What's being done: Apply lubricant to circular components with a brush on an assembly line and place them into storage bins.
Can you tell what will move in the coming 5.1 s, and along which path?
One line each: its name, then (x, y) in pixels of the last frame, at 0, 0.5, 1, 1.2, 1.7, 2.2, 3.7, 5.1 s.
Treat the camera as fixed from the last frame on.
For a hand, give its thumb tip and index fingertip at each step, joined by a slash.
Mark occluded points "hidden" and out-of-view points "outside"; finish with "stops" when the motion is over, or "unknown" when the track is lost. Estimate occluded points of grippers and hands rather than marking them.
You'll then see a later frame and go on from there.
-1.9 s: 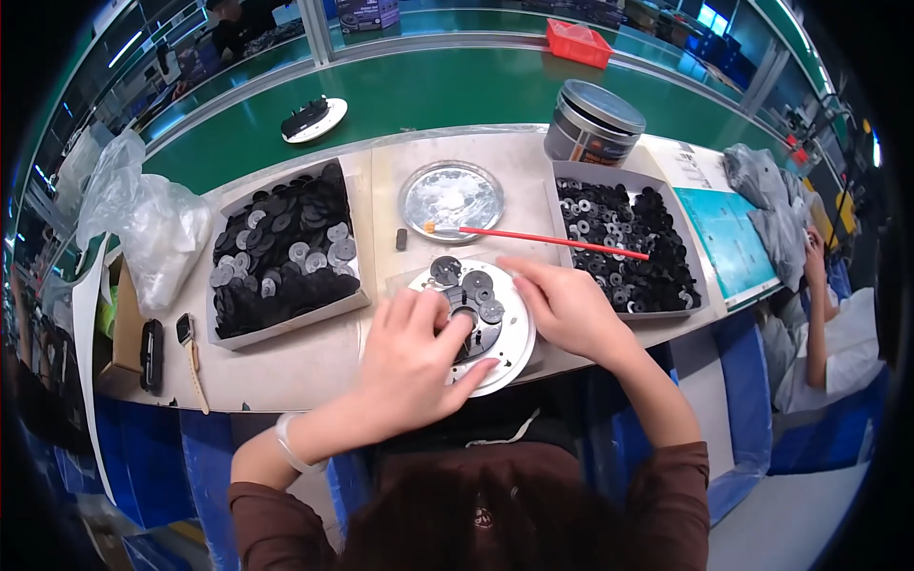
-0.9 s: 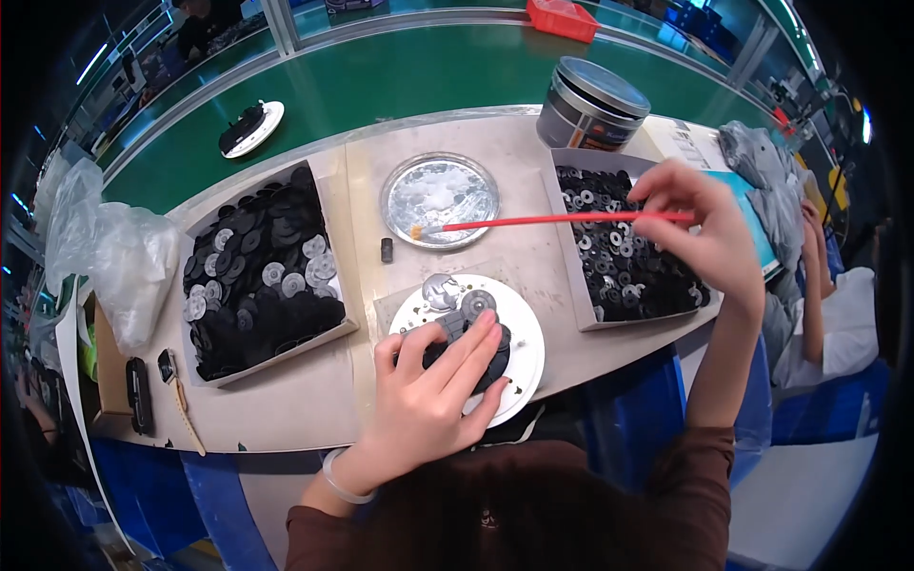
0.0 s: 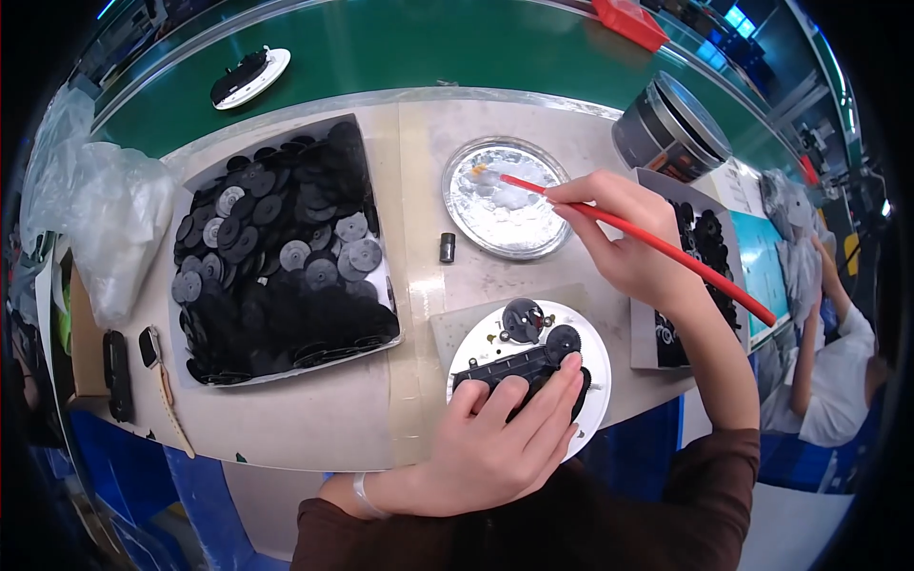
red-handled brush: (621, 224) (665, 170) (712, 388) (682, 440) (684, 444) (700, 375) (686, 325) (661, 445)
left hand: (554, 423)/(570, 381) (551, 423)/(571, 380) (546, 425)/(556, 385) (541, 428)/(552, 389) unknown
right hand: (564, 210)/(559, 198) (685, 163)/(663, 163) (719, 395)/(723, 386) (664, 455)/(683, 435) (664, 456)/(684, 436) (728, 361)/(716, 363) (714, 290)/(703, 306) (658, 432)/(672, 436)

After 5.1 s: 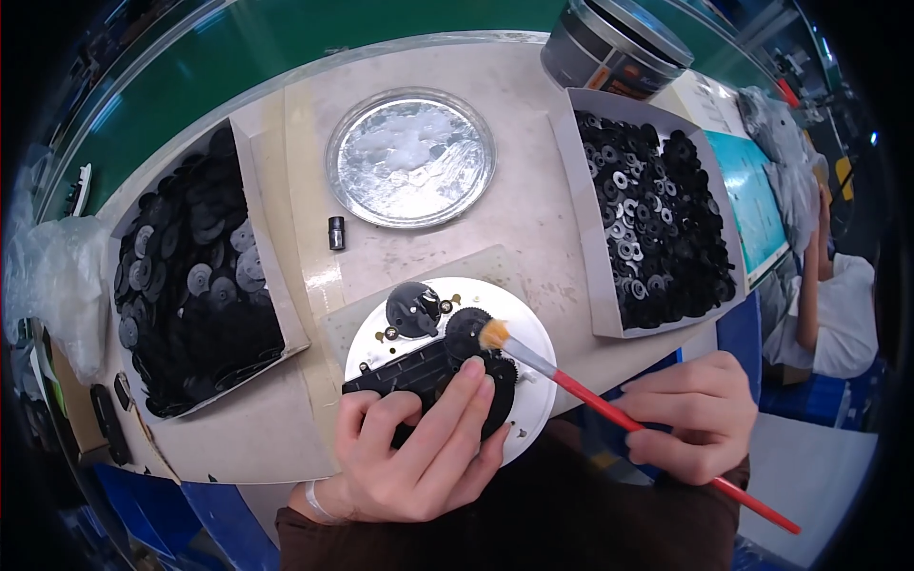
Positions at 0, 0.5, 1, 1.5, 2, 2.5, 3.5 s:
white disc assembly with black gears: (450, 371) (448, 371) (449, 371) (450, 372) (452, 371) (452, 377) (318, 79)
red-handled brush: (640, 430) (658, 439) (676, 406) (675, 356) (710, 359) (565, 192) (546, 205)
left hand: (475, 431)/(478, 388) (481, 426)/(477, 386) (485, 427)/(483, 388) (487, 429)/(487, 391) (489, 427)/(486, 386) (487, 419)/(483, 380) (316, 75)/(293, 78)
right hand: (623, 430)/(640, 439) (639, 464)/(661, 443) (647, 433)/(664, 417) (686, 361)/(683, 344) (729, 364)/(733, 347) (674, 186)/(645, 180) (744, 237)/(739, 223)

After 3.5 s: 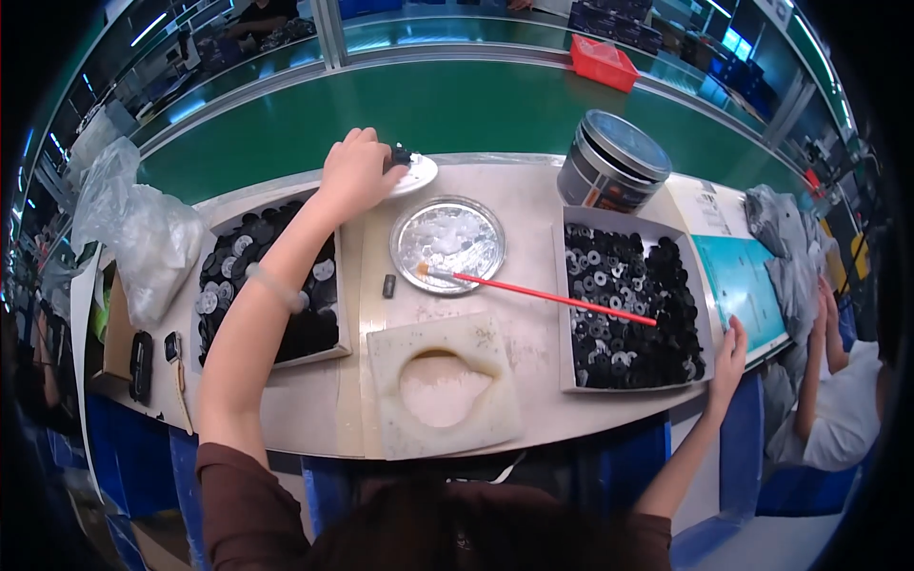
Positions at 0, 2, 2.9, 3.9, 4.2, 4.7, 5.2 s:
white disc assembly with black gears: (400, 173) (178, 231) stops
beige cardboard divider sheet: (288, 492) (288, 492) (228, 550) outside hidden (105, 537) (80, 430)
left hand: (400, 171)/(383, 169) (303, 554)/outside (294, 562)/outside unknown
right hand: (733, 331)/(731, 319) (474, 338)/(470, 296) (592, 383)/(600, 349) (369, 519)/(360, 510) (367, 497)/(362, 488) (352, 480)/(349, 478) (355, 472)/(353, 467)

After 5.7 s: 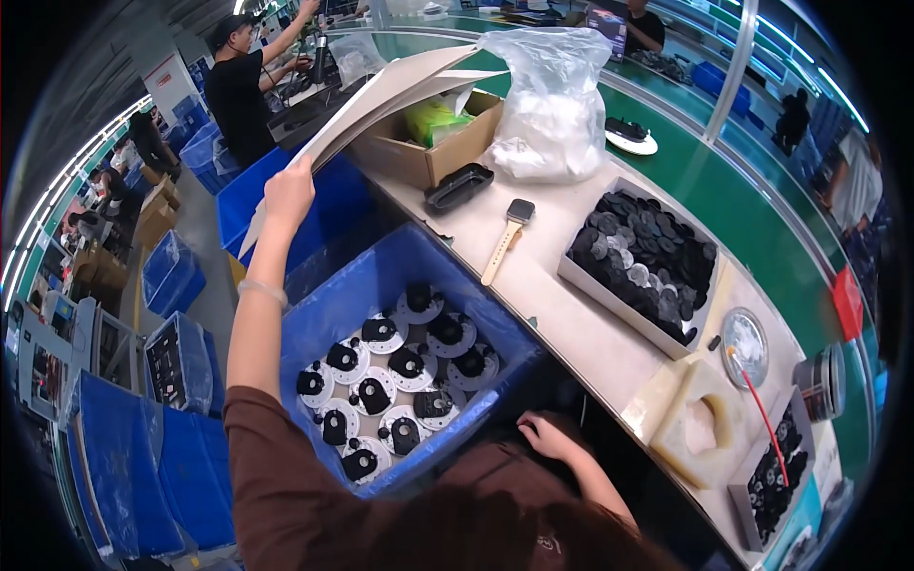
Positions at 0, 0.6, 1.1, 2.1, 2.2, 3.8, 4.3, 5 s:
beige cardboard divider sheet: (343, 111) (368, 105) (384, 96) (387, 113) (387, 113) hidden hidden hidden
stack of beige cardboard sheets: (350, 123) (375, 112) (386, 102) stops
white disc assembly with black gears: hidden hidden hidden hidden hidden hidden (790, 555) (821, 471)
left hand: (306, 170)/(307, 166) (332, 150)/(339, 135) (367, 118)/(370, 119) (446, 243)/(447, 225) (438, 273)/(438, 256) (489, 378)/(488, 372) (473, 382)/(470, 379) (653, 435)/(694, 368)
right hand: (523, 427)/(523, 424) (523, 429)/(524, 424) (523, 431)/(524, 426) (526, 431)/(527, 428) (524, 431)/(526, 427) (671, 518)/(661, 505) unknown

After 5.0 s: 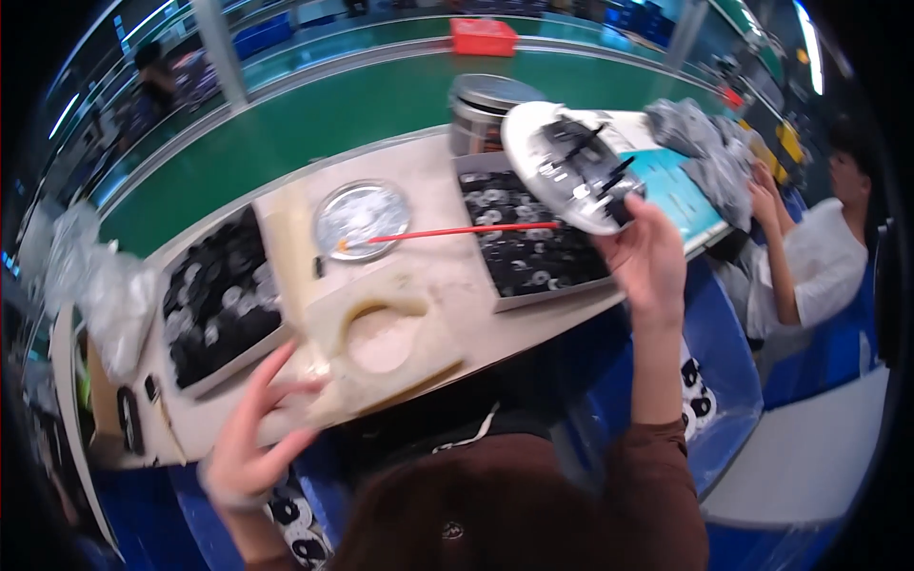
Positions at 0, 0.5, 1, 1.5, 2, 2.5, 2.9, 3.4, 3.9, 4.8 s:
red-handled brush: (446, 231) (446, 231) (446, 231) (446, 231) (446, 231) (446, 231) (446, 231) (436, 231) (427, 188) (488, 219)
white disc assembly with black gears: (568, 167) (349, 323) (356, 351) (352, 344) (359, 339) (355, 327) (343, 325) (338, 328) (337, 323) (338, 320)
left hand: (312, 439)/(279, 348) (319, 316)/(318, 268) (333, 292)/(322, 258) (408, 372)/(376, 354) (418, 370)/(391, 353) (415, 362)/(392, 331) (405, 375)/(400, 324) (407, 371)/(403, 330) (410, 370)/(402, 334) (410, 375)/(405, 325)
right hand: (632, 196)/(607, 179) (445, 278)/(421, 265) (438, 328)/(431, 291) (435, 303)/(425, 282) (437, 307)/(421, 280) (444, 304)/(431, 275) (571, 224)/(557, 191) (537, 215)/(522, 177) (480, 152)/(481, 132) (409, 211)/(399, 204)

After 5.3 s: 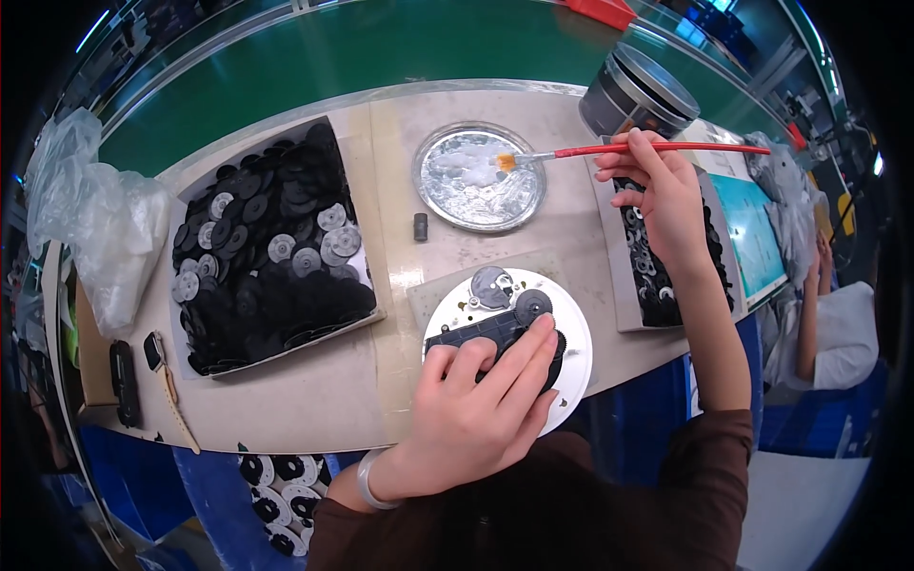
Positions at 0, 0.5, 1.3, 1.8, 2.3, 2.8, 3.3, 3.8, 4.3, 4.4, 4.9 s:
red-handled brush: (636, 147) (654, 197) (715, 296) (677, 394) (688, 388) (702, 359) (690, 320) (694, 342) (705, 268) (689, 234) (593, 204)
left hand: (532, 392)/(549, 341) (530, 393)/(549, 341) (529, 391)/(537, 347) (531, 391)/(531, 352) (530, 394)/(531, 353) (528, 397)/(529, 356) (525, 398)/(526, 357) (524, 399)/(524, 360) (531, 389)/(530, 352) (533, 388)/(534, 351) (532, 394)/(522, 365)
right hand: (634, 134)/(613, 140) (577, 187)/(562, 178) (716, 294)/(712, 283) (639, 382)/(655, 369) (661, 390)/(669, 376) (693, 369)/(691, 357) (682, 319)/(683, 318) (689, 346)/(689, 341) (690, 256)/(686, 247) (647, 222)/(640, 210) (705, 214)/(694, 213)

